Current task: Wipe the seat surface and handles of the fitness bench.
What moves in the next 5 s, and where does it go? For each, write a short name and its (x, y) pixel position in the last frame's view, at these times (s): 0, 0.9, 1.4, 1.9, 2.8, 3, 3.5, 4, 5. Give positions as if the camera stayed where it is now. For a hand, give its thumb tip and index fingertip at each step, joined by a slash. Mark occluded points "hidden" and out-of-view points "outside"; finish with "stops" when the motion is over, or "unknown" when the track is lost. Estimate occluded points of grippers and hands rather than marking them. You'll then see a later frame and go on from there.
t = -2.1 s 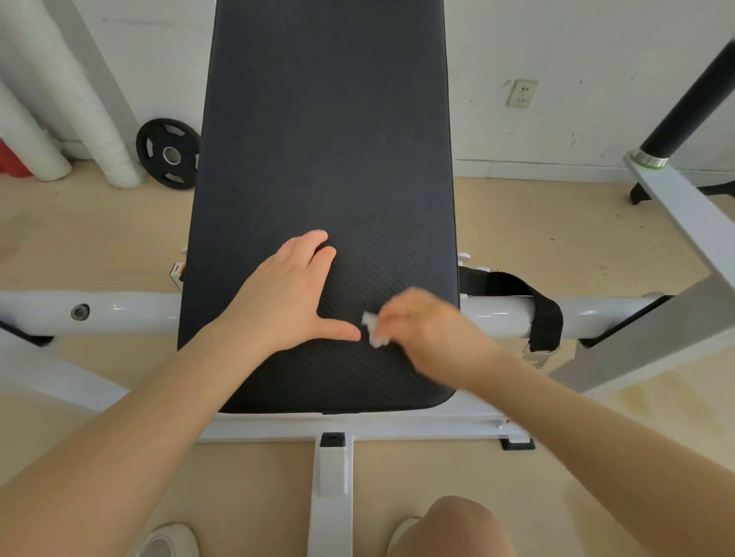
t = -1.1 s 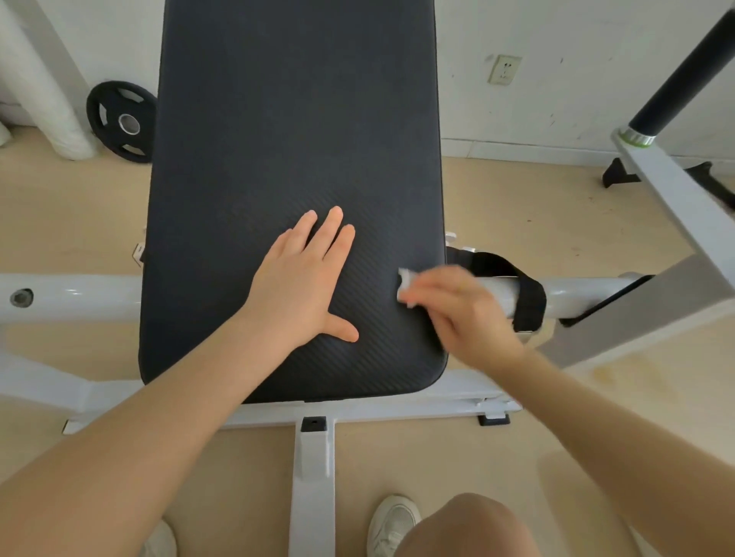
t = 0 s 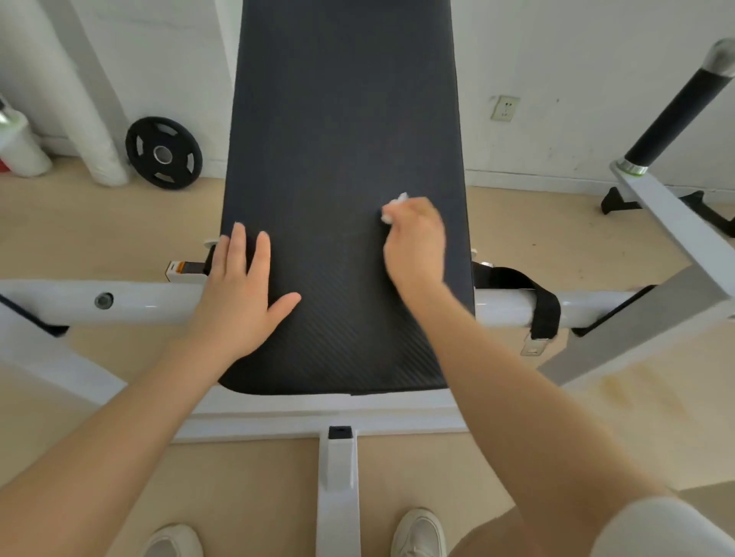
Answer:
white wet wipe: (394, 207) (283, 301) (284, 344) (309, 345) (453, 394) (434, 345) (383, 272) (259, 231) (205, 149)
left hand: (295, 288)/(259, 225) (234, 321)/(221, 277) (216, 343)/(215, 295) (211, 344)/(221, 300) (213, 357)/(215, 311) (211, 356)/(219, 310) (211, 356)/(229, 306) (182, 320)/(218, 307) (215, 196)/(228, 180)
right hand: (400, 220)/(386, 217) (296, 321)/(279, 300) (285, 369)/(273, 346) (302, 358)/(294, 363) (473, 387)/(471, 372) (440, 345)/(436, 336) (395, 277)/(384, 272) (272, 242)/(253, 227) (214, 144)/(195, 122)

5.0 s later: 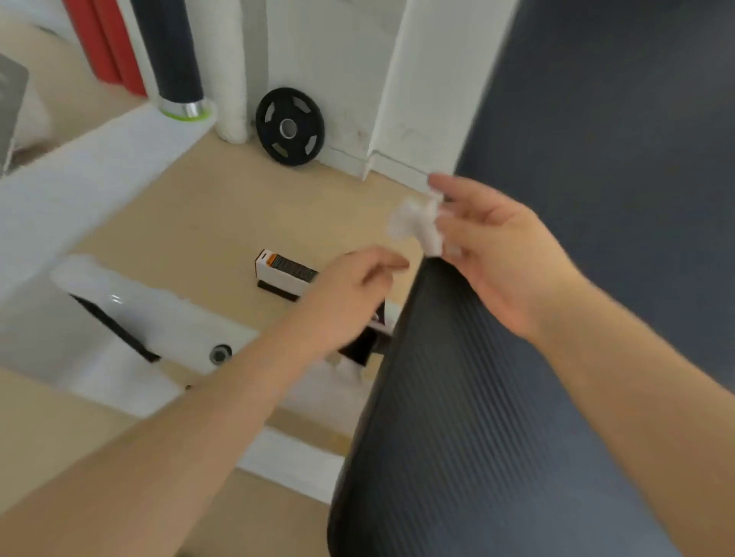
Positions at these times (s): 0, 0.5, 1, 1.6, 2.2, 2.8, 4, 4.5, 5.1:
white wet wipe: (418, 224) (409, 255) (410, 252) (442, 163) (470, 96) outside outside outside outside
left hand: (393, 271)/(418, 259) (415, 310)/(406, 297) (415, 312)/(406, 306) (423, 207)/(417, 217) (461, 172)/(441, 183) (515, 23)/(487, 44) outside outside outside
right hand: (433, 222)/(421, 185) (416, 248)/(395, 261) (426, 232)/(394, 250) (452, 149)/(427, 174) (474, 63)/(454, 96) outside outside outside outside

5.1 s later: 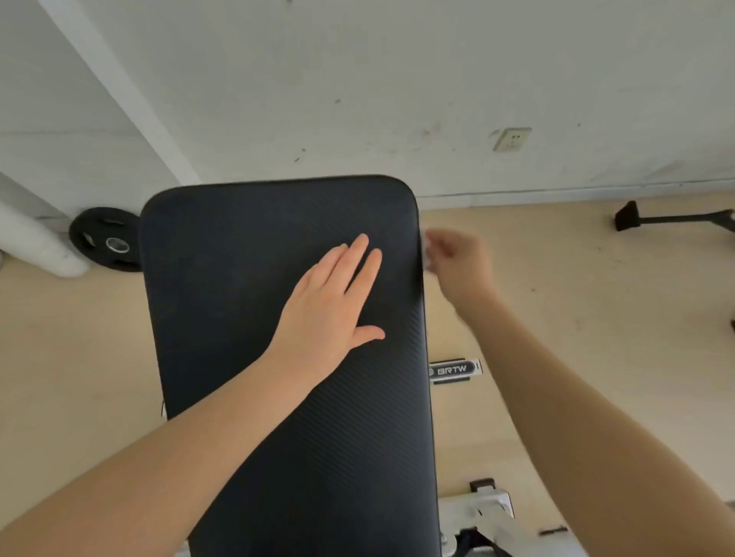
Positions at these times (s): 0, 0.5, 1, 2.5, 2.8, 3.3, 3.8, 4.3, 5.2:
white wet wipe: (427, 253) (430, 279) (433, 364) outside outside outside outside outside outside
left hand: (369, 350)/(361, 266) (400, 429)/(395, 331) (398, 408)/(413, 320) outside/(430, 542) outside outside outside outside outside
right hand: (432, 248)/(416, 253) (429, 283)/(423, 289) (436, 360)/(424, 357) outside outside outside outside outside outside

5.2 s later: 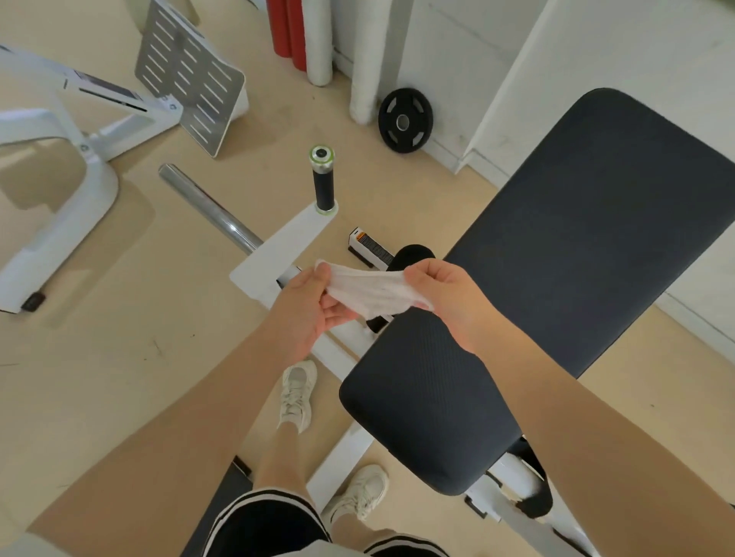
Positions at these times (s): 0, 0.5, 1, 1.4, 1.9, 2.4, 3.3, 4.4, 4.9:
white wet wipe: (370, 291) (352, 204) (342, 190) (356, 228) (331, 190) (340, 182) (324, 225) (492, 222) (629, 353)
left hand: (331, 267)/(342, 272) (324, 190)/(346, 236) (325, 189)/(334, 179) (298, 208)/(317, 208) (320, 150)/(328, 164) (323, 158)/(325, 165) (295, 165)/(309, 165) (485, 221)/(484, 228) (655, 351)/(641, 358)
right hand: (403, 272)/(397, 280) (362, 196)/(347, 195) (367, 204)/(355, 189) (358, 217)/(377, 206) (339, 183)/(328, 167) (346, 169)/(331, 164) (329, 219)/(328, 227) (527, 218)/(522, 208) (655, 382)/(653, 355)

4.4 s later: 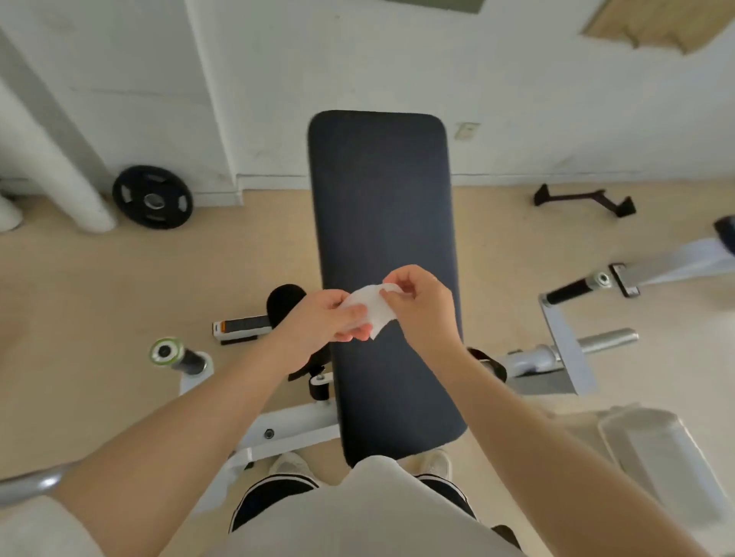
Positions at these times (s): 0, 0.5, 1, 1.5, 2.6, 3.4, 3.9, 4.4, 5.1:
white wet wipe: (372, 307) (494, 303) (625, 313) (583, 300) (578, 278) (588, 297) (562, 303) (598, 283) (691, 376)
left hand: (368, 310)/(370, 314) (502, 291)/(497, 294) (612, 305)/(597, 293) (606, 280)/(599, 288) (597, 281)/(556, 277) (540, 287)/(535, 301) (535, 288)/(542, 301) (578, 275)/(577, 282) (689, 363)/(694, 358)
right hand: (389, 287)/(382, 284) (517, 310)/(505, 297) (624, 314)/(633, 316) (579, 298)/(576, 292) (577, 271)/(583, 275) (592, 301)/(583, 294) (573, 307)/(562, 302) (588, 285)/(593, 282) (690, 357)/(698, 357)

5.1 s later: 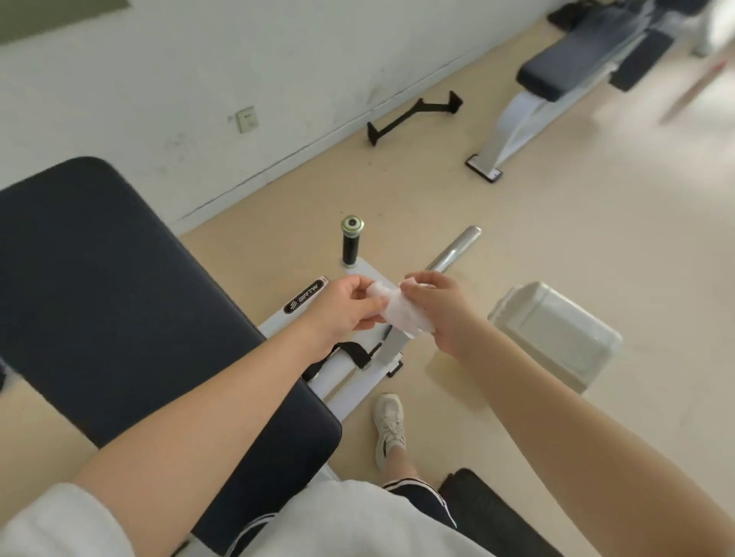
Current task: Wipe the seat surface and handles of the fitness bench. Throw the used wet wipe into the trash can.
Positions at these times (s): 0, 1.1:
white wet wipe: (401, 308) (618, 330)
left hand: (387, 298)/(387, 290) (604, 295)/(614, 321)
right hand: (400, 284)/(403, 281) (627, 324)/(630, 323)

